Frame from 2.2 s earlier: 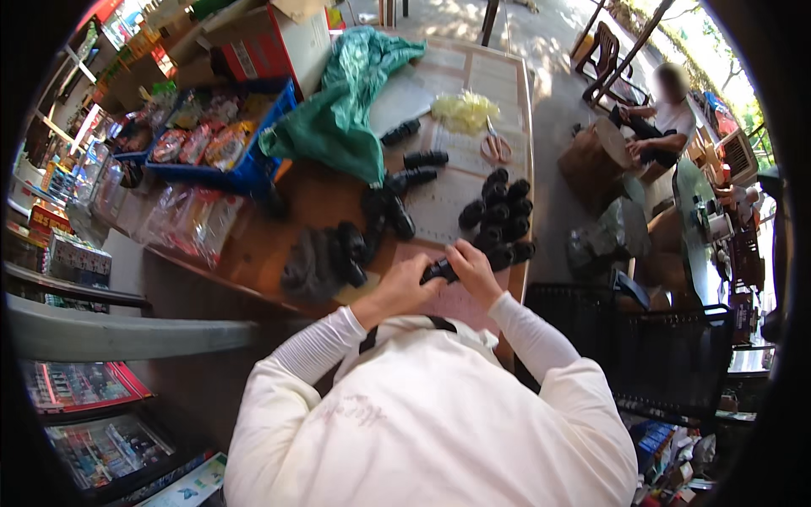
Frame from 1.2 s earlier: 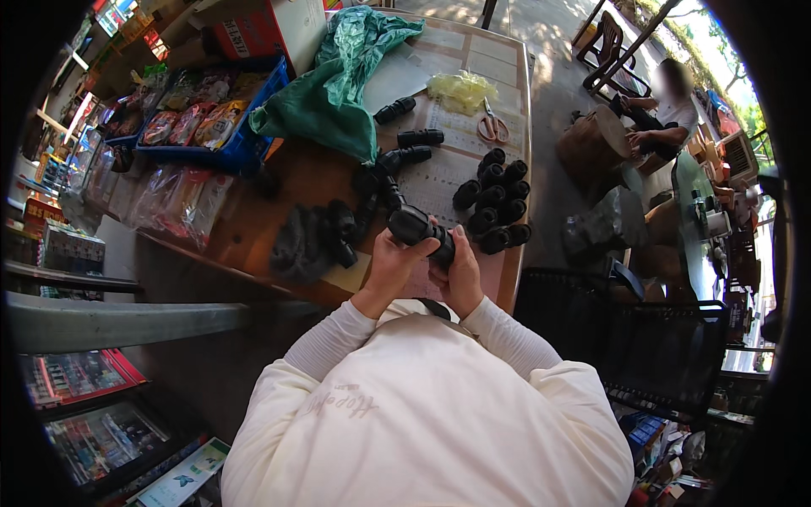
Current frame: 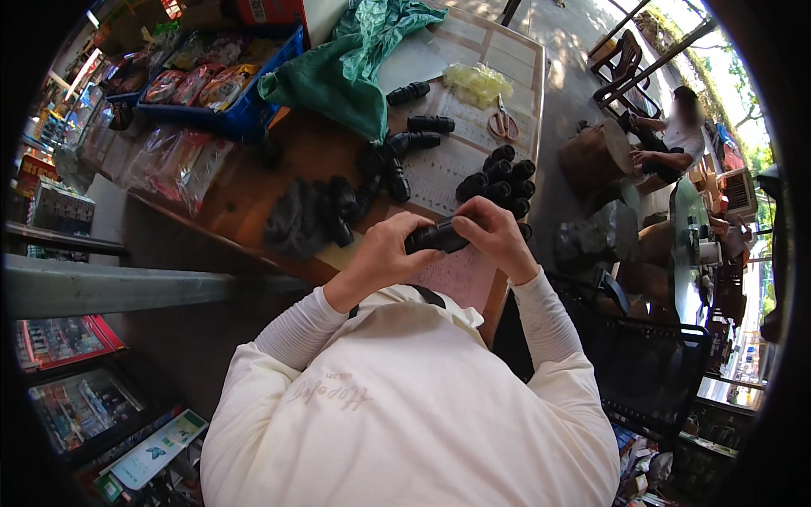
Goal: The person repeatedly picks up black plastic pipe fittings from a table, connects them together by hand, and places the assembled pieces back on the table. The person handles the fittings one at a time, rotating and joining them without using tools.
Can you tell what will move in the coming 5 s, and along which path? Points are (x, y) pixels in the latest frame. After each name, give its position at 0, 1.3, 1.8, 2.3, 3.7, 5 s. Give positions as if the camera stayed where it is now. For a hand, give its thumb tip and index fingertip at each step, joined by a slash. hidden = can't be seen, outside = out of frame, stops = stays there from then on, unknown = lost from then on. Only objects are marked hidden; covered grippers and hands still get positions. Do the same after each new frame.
black plastic pipe fitting: (437, 236) (439, 238) (437, 236) (432, 233) (412, 273) (430, 254)
left hand: (436, 254)/(430, 227) (433, 256)/(429, 224) (432, 254)/(427, 223) (430, 250)/(427, 219) (407, 259)/(436, 253) (424, 271)/(429, 243)
right hand: (458, 229)/(456, 209) (460, 222)/(461, 190) (460, 219)/(451, 202) (463, 213)/(454, 198) (481, 244)/(459, 215) (458, 262)/(448, 232)

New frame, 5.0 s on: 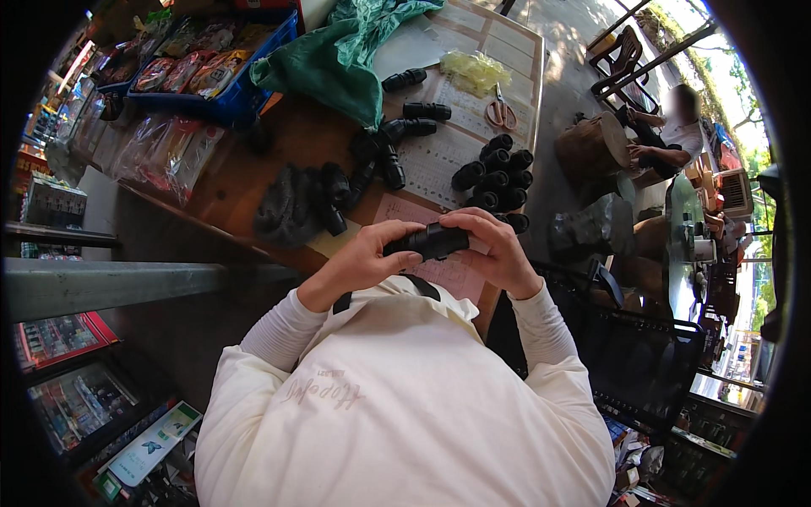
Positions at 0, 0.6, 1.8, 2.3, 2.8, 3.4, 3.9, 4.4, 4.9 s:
black plastic pipe fitting: (426, 243) (436, 245) (445, 252) (446, 252) (447, 250) (445, 255) stops
left hand: (419, 260)/(425, 232) (429, 261)/(436, 237) (435, 259)/(446, 247) (433, 259)/(443, 243) (436, 258)/(443, 241) (440, 252)/(444, 255) (443, 245)/(452, 259) (444, 241)/(449, 258) (448, 251)/(447, 258)
right hand: (454, 252)/(445, 221) (465, 258)/(458, 212) (477, 260)/(468, 228) (477, 260)/(468, 229) (477, 260)/(469, 226) (475, 259)/(469, 227) (484, 253)/(471, 225) (485, 243)/(472, 229) (484, 241)/(472, 233)

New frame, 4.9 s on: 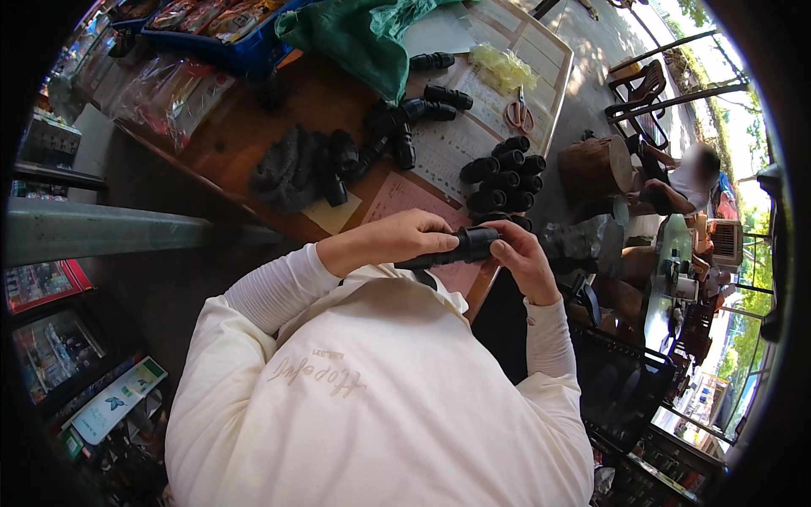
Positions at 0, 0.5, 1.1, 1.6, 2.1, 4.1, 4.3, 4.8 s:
black plastic pipe fitting: (450, 248) (457, 251) (458, 251) (457, 253) (456, 252) (493, 138) (489, 144) (487, 149)
left hand: (455, 242)/(450, 248) (456, 256)/(457, 249) (453, 257)/(453, 237) (451, 259)/(451, 241) (446, 262)/(452, 243) (385, 168)/(366, 125) (374, 173)/(383, 148) (410, 165)/(426, 149)
right hand: (493, 239)/(480, 228) (490, 239)/(492, 223) (499, 252)/(497, 225) (501, 251)/(500, 240) (493, 254)/(491, 227) (488, 139)/(497, 123) (481, 149)/(489, 134) (482, 153)/(490, 139)

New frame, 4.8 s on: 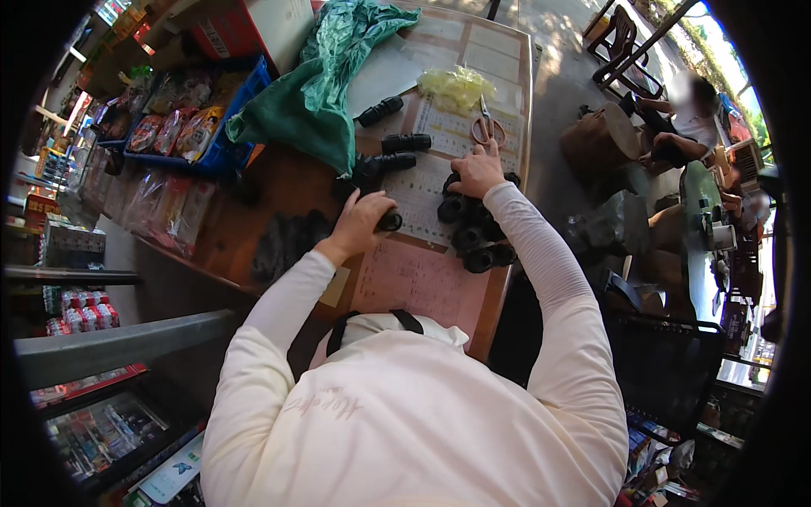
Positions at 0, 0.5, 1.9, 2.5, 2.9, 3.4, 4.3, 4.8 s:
black plastic pipe fitting: (385, 217) (316, 269) (352, 266) (368, 264) (364, 254) (372, 259) (384, 266) (386, 268)
left hand: (383, 226)/(393, 206) (304, 252)/(316, 247) (357, 276)/(348, 255) (362, 275)/(355, 254) (358, 269)/(351, 246) (376, 274)/(370, 248) (380, 277)/(378, 253) (380, 280)/(380, 254)
right hand: (452, 188)/(458, 170) (402, 192)/(404, 179) (371, 244)/(381, 234) (385, 256)/(384, 245) (382, 252)/(386, 217) (402, 249)/(398, 233) (408, 246)/(401, 237) (415, 249)/(407, 243)

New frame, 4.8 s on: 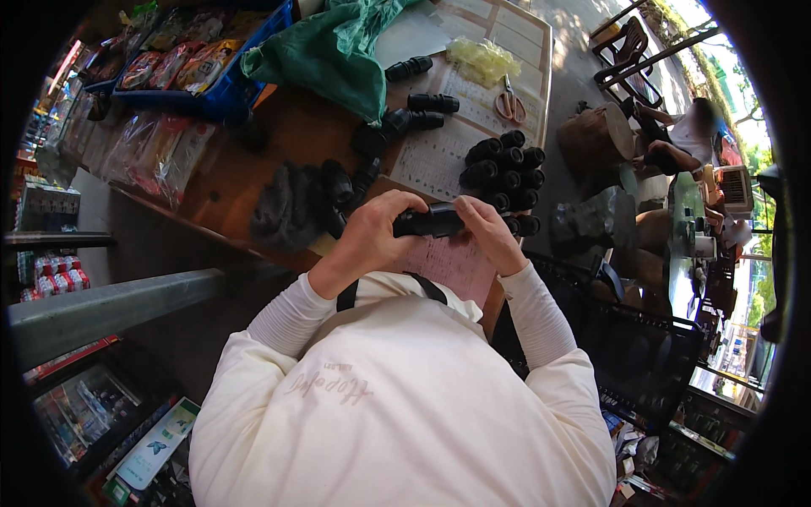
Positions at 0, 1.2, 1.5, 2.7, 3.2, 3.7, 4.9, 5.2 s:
black plastic pipe fitting: (426, 222) (409, 235) (413, 237) (427, 244) (427, 249) (426, 248) (418, 249) (419, 248)
left hand: (416, 235)/(419, 207) (415, 260)/(425, 221) (414, 259)/(425, 223) (420, 262)/(427, 235) (421, 269)/(424, 224) (418, 268)/(423, 222) (410, 263)/(417, 221) (411, 261)/(418, 220)
right hand: (456, 206)/(443, 200) (468, 214)/(442, 211) (470, 217)/(450, 209) (454, 240)/(456, 219) (460, 251)/(459, 239) (460, 245)/(463, 241) (444, 247)/(443, 232) (443, 243)/(445, 233)

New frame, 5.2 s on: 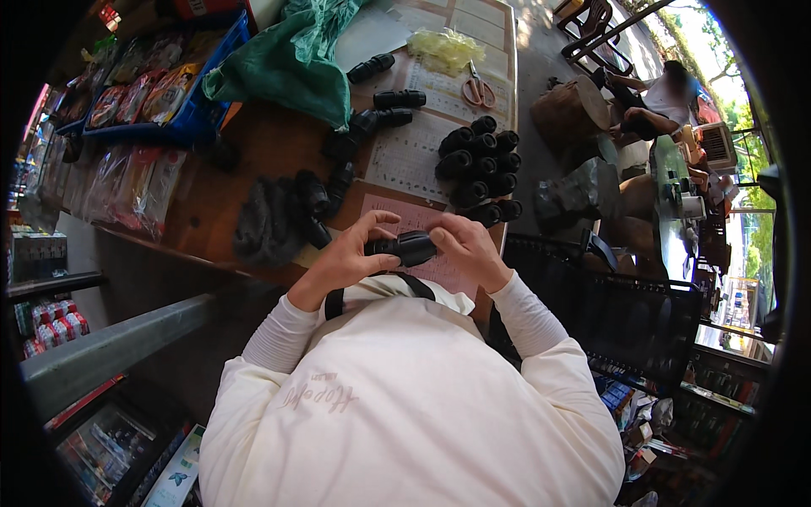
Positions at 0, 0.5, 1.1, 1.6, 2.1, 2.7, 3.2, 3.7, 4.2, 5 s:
black plastic pipe fitting: (402, 248) (397, 250) (402, 247) (398, 231) (404, 221) (406, 241) (406, 239) (405, 236) (406, 235) (406, 243)
left hand: (395, 262)/(397, 220) (394, 264)/(396, 220) (396, 264)/(401, 220) (396, 239)/(396, 207) (390, 233)/(371, 180) (405, 258)/(401, 230) (404, 256)/(399, 228) (402, 253)/(398, 225) (403, 253)/(395, 226) (395, 237)/(405, 232)
right hand: (425, 240)/(427, 230) (419, 248)/(421, 224) (427, 251)/(425, 233) (445, 217)/(436, 206) (432, 231)/(432, 207) (437, 232)/(434, 215) (436, 226)/(432, 206) (437, 231)/(429, 205) (430, 222)/(427, 206) (440, 238)/(427, 206)

